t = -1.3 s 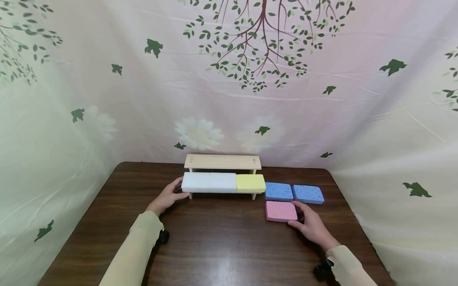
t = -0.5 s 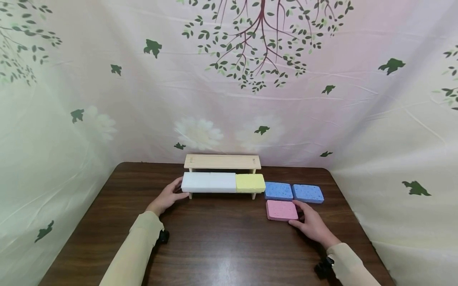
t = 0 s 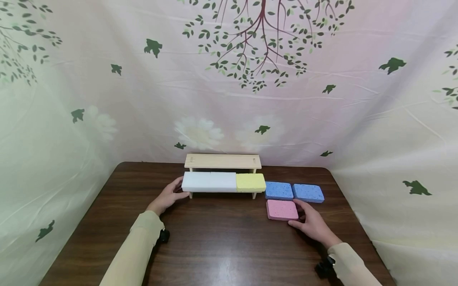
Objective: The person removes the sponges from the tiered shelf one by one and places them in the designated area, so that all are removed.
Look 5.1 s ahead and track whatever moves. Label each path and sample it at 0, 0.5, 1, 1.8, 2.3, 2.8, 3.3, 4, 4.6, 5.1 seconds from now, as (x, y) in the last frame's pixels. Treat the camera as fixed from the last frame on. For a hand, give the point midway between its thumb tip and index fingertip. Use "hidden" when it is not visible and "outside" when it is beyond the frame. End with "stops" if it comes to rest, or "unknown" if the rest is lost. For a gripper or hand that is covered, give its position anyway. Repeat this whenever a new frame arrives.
yellow sponge: (251, 182) (251, 182) (251, 182) (251, 182) (251, 182) (251, 182) (253, 182) (260, 187) (271, 194) (279, 198)
right hand: (295, 212) (296, 206) (282, 192) (265, 183) (261, 181) (261, 182) (264, 182) (273, 186) (283, 195) (292, 200)

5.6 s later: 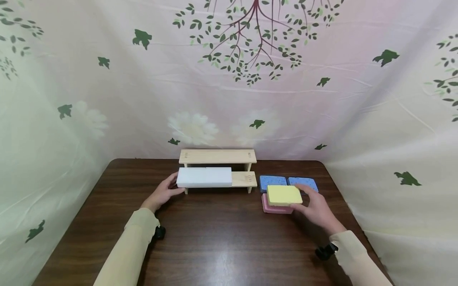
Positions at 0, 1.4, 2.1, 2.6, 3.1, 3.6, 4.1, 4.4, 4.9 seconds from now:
yellow sponge: (284, 195) (308, 204) stops
right hand: (298, 197) (323, 206) stops

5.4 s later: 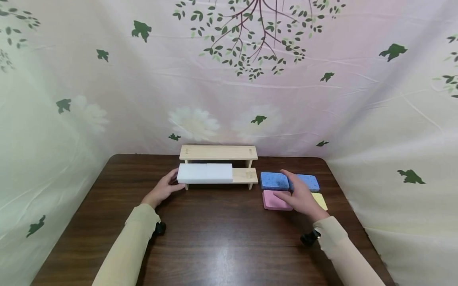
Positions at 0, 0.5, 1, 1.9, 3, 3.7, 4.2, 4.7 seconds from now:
white sponge: (219, 173) (219, 173) (219, 173) (219, 173) (219, 173) (220, 173) (224, 175) (228, 178)
right hand: (282, 183) (260, 182) (245, 179) (236, 175) (231, 172) (232, 173) (236, 174) (240, 178)

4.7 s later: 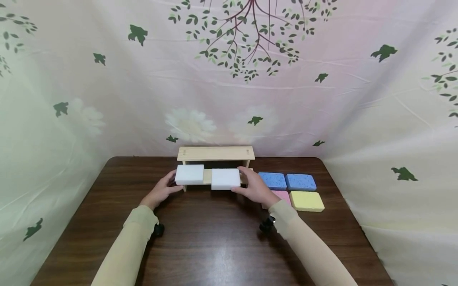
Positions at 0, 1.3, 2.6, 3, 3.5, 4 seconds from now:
white sponge: (225, 179) (244, 187) (264, 203) (270, 208) (276, 213) (277, 217)
right hand: (238, 179) (256, 189) (276, 207) (285, 212) (291, 217) (292, 220)

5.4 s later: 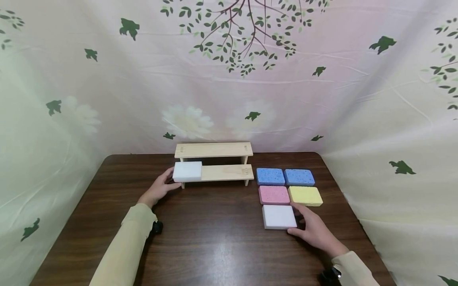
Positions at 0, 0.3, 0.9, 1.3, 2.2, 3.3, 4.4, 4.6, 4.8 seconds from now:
right hand: (294, 218) (296, 217) (283, 204) (265, 197) (231, 182) (214, 174) (201, 171) stops

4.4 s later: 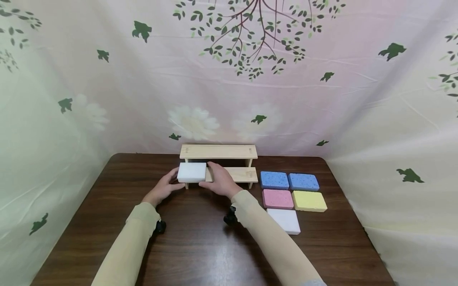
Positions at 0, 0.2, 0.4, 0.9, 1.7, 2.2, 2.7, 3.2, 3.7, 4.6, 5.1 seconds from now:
white sponge: (192, 172) (192, 172) (192, 172) (191, 173) (193, 174) (199, 179) (207, 186) (213, 178) (221, 177) (235, 185) (245, 190)
left hand: (186, 175) (186, 175) (186, 175) (186, 175) (185, 176) (186, 179) (187, 186) (186, 175) stops
right hand: (206, 173) (205, 172) (203, 172) (204, 172) (206, 174) (212, 179) (223, 187) (226, 179) (234, 180) (249, 188) (258, 192)

